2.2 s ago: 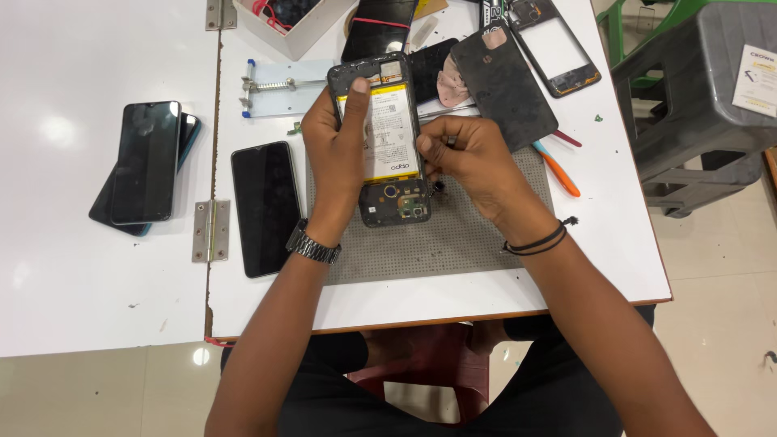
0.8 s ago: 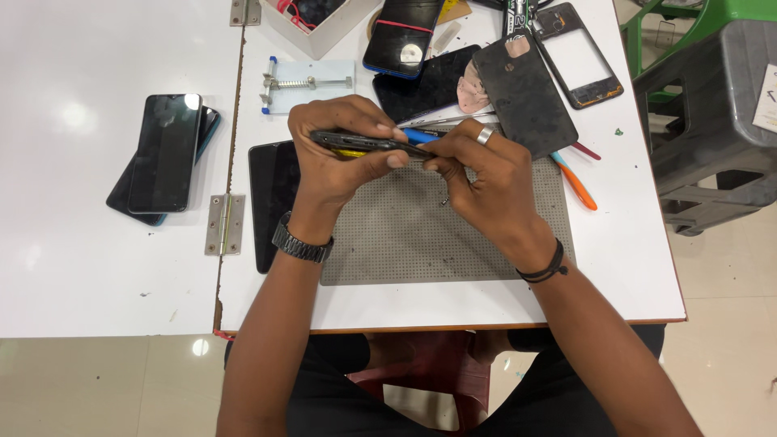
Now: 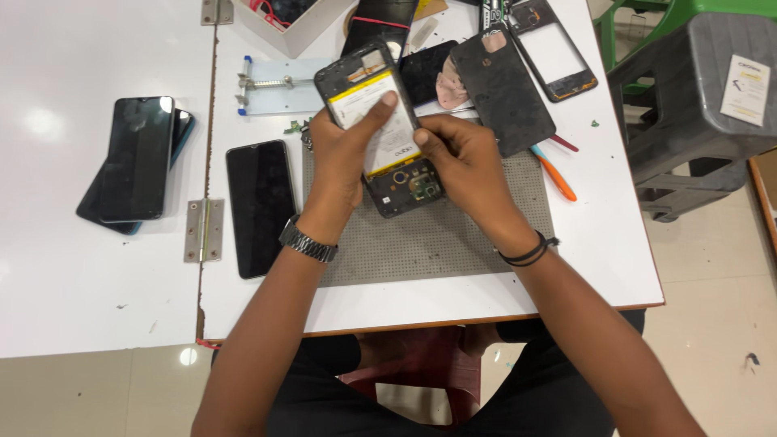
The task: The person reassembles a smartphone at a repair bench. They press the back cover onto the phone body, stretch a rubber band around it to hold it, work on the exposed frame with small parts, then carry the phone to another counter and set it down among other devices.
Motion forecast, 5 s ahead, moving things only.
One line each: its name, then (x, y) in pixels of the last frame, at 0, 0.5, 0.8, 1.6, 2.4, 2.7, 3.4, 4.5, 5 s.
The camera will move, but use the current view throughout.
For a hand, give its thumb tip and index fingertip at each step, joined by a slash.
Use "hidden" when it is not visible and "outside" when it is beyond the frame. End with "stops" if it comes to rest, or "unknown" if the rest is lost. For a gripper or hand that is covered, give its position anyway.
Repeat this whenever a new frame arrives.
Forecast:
black Oppo smartphone body: (378, 130) (337, 98) (335, 95) (382, 114) (376, 112) (375, 113) (362, 108) (370, 107) (424, 89)
small square camera lens cover: hidden hidden hidden (444, 138) (453, 121) (453, 118) (424, 142) (428, 150) hidden
left hand: (390, 100)/(383, 91) (275, 96)/(304, 73) (272, 100)/(301, 78) (333, 83)/(358, 77) (327, 82)/(352, 77) (325, 83)/(351, 79) (314, 87)/(337, 81) (319, 87)/(339, 72) (365, 85)/(380, 88)
right hand: (414, 133)/(408, 129) (467, 132)/(461, 125) (470, 150)/(469, 133) (451, 136)/(452, 122) (462, 124)/(458, 110) (456, 127)/(456, 99) (429, 142)/(438, 131) (429, 134)/(424, 129) (500, 83)/(495, 74)

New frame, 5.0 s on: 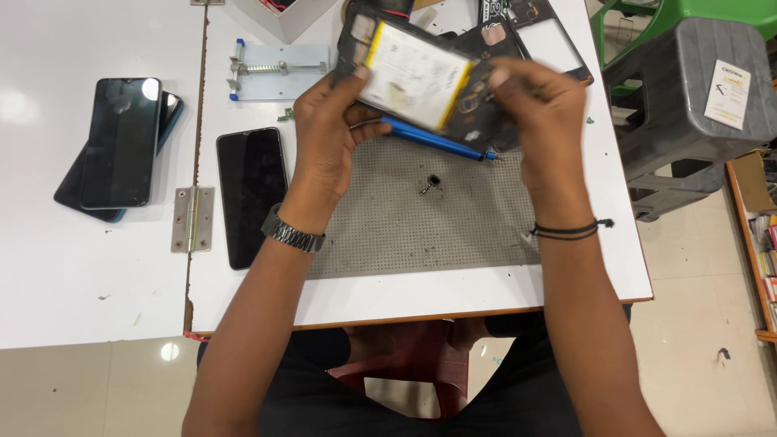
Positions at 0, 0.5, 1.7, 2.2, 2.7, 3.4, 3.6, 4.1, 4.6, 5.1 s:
black Oppo smartphone body: (421, 80) (458, 157) (411, 86) (370, 78) (375, 71) (391, 68) (397, 70) (406, 73) (398, 73) (383, 75)
black phone back cover: (498, 44) (498, 44) (529, 44) (401, 65) (395, 63) (404, 67) (402, 69) (407, 73) (400, 73) (384, 75)
left hand: (361, 74)/(376, 79) (439, 142)/(445, 168) (373, 87)/(404, 109) (350, 88)/(387, 105) (350, 91)/(388, 112) (370, 94)/(407, 111) (370, 94)/(407, 115) (375, 101)/(418, 121) (366, 101)/(407, 117) (368, 100)/(395, 101)
right hand: (498, 77)/(493, 68) (487, 69)/(492, 62) (556, 54)/(561, 32) (402, 128)/(413, 98) (386, 145)/(400, 106) (405, 139)/(433, 85) (408, 135)/(436, 81) (406, 143)/(435, 82) (399, 152)/(412, 95) (397, 142)/(409, 94)

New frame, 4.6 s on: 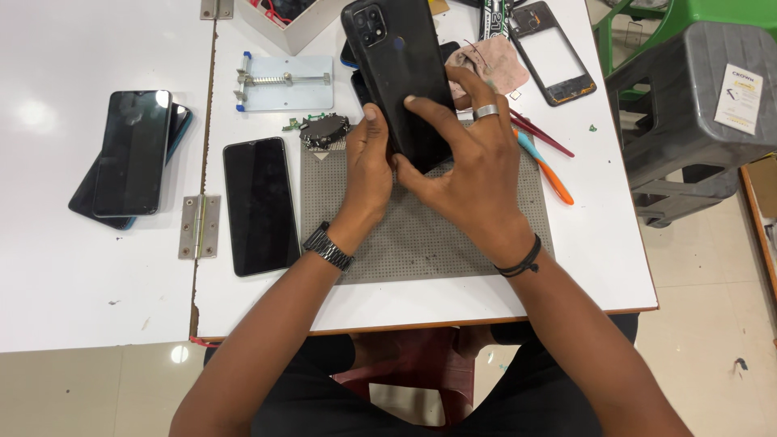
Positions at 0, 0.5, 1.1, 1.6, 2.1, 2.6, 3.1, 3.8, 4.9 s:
black Oppo smartphone body: (401, 83) (386, 84) (469, 134) (462, 115) (417, 87) (430, 90) (442, 125) (466, 152) (428, 123)
black phone back cover: (402, 83) (386, 84) (469, 134) (462, 115) (417, 87) (430, 90) (442, 125) hidden (428, 123)
left hand: (369, 110)/(411, 124) (371, 109)/(398, 110) (435, 137)/(455, 121) (426, 124)/(425, 121) (378, 96)/(391, 100) (386, 103)/(402, 120) (411, 106)/(430, 126) (434, 112)/(457, 119) (397, 107)/(437, 122)
right hand: (402, 160)/(414, 104) (400, 150)/(412, 103) (512, 75)/(493, 85) (516, 69)/(491, 70) (424, 124)/(431, 131) (473, 102)/(458, 125) outside outside (462, 107)/(462, 106)

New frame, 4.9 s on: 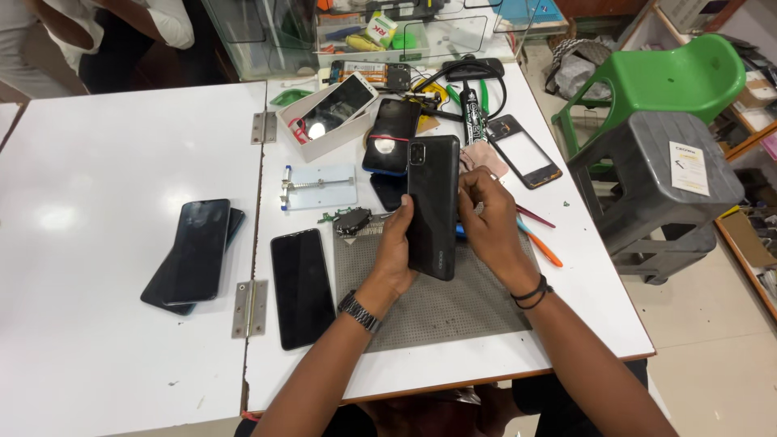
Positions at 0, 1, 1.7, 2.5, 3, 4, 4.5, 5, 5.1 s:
black Oppo smartphone body: (432, 206) (435, 225) (448, 227) (364, 178) (457, 236) (404, 191) (400, 191) (424, 204) (420, 202)
black phone back cover: (432, 206) (433, 225) (448, 227) (364, 178) (457, 236) (404, 191) (400, 191) (424, 204) (420, 202)
red rubber band: hidden (499, 187) (471, 209) (406, 185) (451, 242) (405, 192) (400, 195) (422, 202) (419, 199)
left hand: (405, 196)/(439, 204) (409, 210)/(436, 224) (423, 207)/(438, 216) (342, 190)/(362, 214) (450, 246)/(435, 237) (393, 199)/(371, 170) (386, 193)/(369, 195) (409, 205)/(395, 201) (405, 204)/(390, 199)
right hand: (459, 192)/(459, 191) (557, 160)/(546, 138) (556, 280)/(495, 232) (454, 240)/(490, 139) (448, 250)/(467, 216) (431, 213)/(444, 183) (428, 210)/(436, 195) (455, 194)/(462, 191) (453, 194)/(459, 190)

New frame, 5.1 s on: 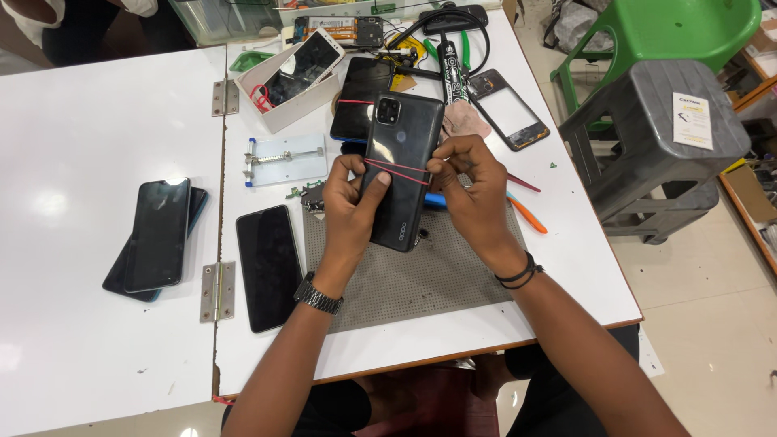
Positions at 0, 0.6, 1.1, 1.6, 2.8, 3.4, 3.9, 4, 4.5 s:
black Oppo smartphone body: (398, 171) (395, 166) (382, 157) (391, 164) (432, 147) (416, 145) (411, 157) stops
black phone back cover: (398, 171) (395, 166) (382, 157) (391, 164) (432, 147) (416, 145) (415, 156) stops
red rubber band: (397, 169) (393, 166) (382, 160) (389, 165) (428, 150) (416, 145) (413, 156) stops
left hand: (384, 174)/(367, 170) (382, 172)/(362, 150) (376, 168)/(342, 144) (378, 172)/(361, 159) (417, 162)/(396, 140) (393, 169)/(383, 140) (399, 179)/(397, 147) (400, 181)/(398, 148) (399, 183)/(399, 156)
right hand: (431, 161)/(439, 156) (423, 168)/(432, 161) (414, 170)/(427, 144) (426, 161)/(420, 165) (459, 138)/(455, 152) (440, 149)/(432, 136) (410, 180)/(408, 146) (411, 180)/(403, 151) (412, 182)/(402, 156)

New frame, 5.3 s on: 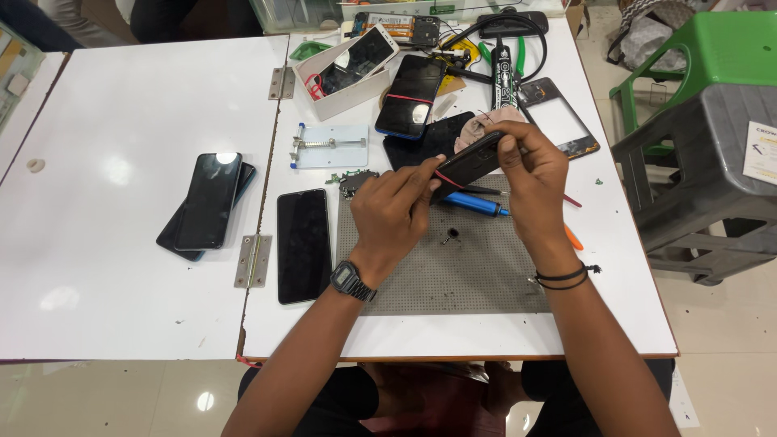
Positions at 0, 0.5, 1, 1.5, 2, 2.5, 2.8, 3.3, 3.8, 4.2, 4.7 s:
black Oppo smartphone body: (459, 171) (461, 179) (480, 165) (497, 155) (496, 150) (502, 141) (509, 137) (518, 130) (513, 130) (500, 137) (485, 145)
black phone back cover: (459, 171) (461, 179) (480, 165) (497, 155) (496, 150) (502, 141) (509, 137) (518, 130) (513, 130) (500, 137) (485, 145)
red rubber band: (448, 180) (450, 186) (484, 165) (498, 155) (497, 150) (504, 141) (510, 137) (518, 131) (513, 130) (500, 137) (486, 145)
stack of two dark smartphones: (209, 203) (209, 203) (209, 203) (209, 203) (218, 190) (223, 176) (294, 139) (412, 223) (393, 231) (395, 234) (390, 244)
left hand: (433, 178)/(439, 156) (435, 180)/(444, 163) (436, 184)/(422, 163) (377, 159)/(354, 134) (248, 223)/(190, 208) (242, 177)/(215, 210) (296, 144)/(292, 170) (413, 262)/(370, 226) (412, 254)/(359, 243) (416, 255)/(362, 241) (407, 277)/(347, 244)
right hand: (503, 137)/(489, 128) (504, 146)/(496, 151) (560, 126)/(535, 131) (577, 117)/(549, 123) (576, 112)/(547, 112) (581, 108)/(552, 108) (589, 107)/(560, 110) (600, 105)/(573, 105) (592, 100)/(568, 108) (575, 104)/(555, 112) (559, 117)/(541, 122)

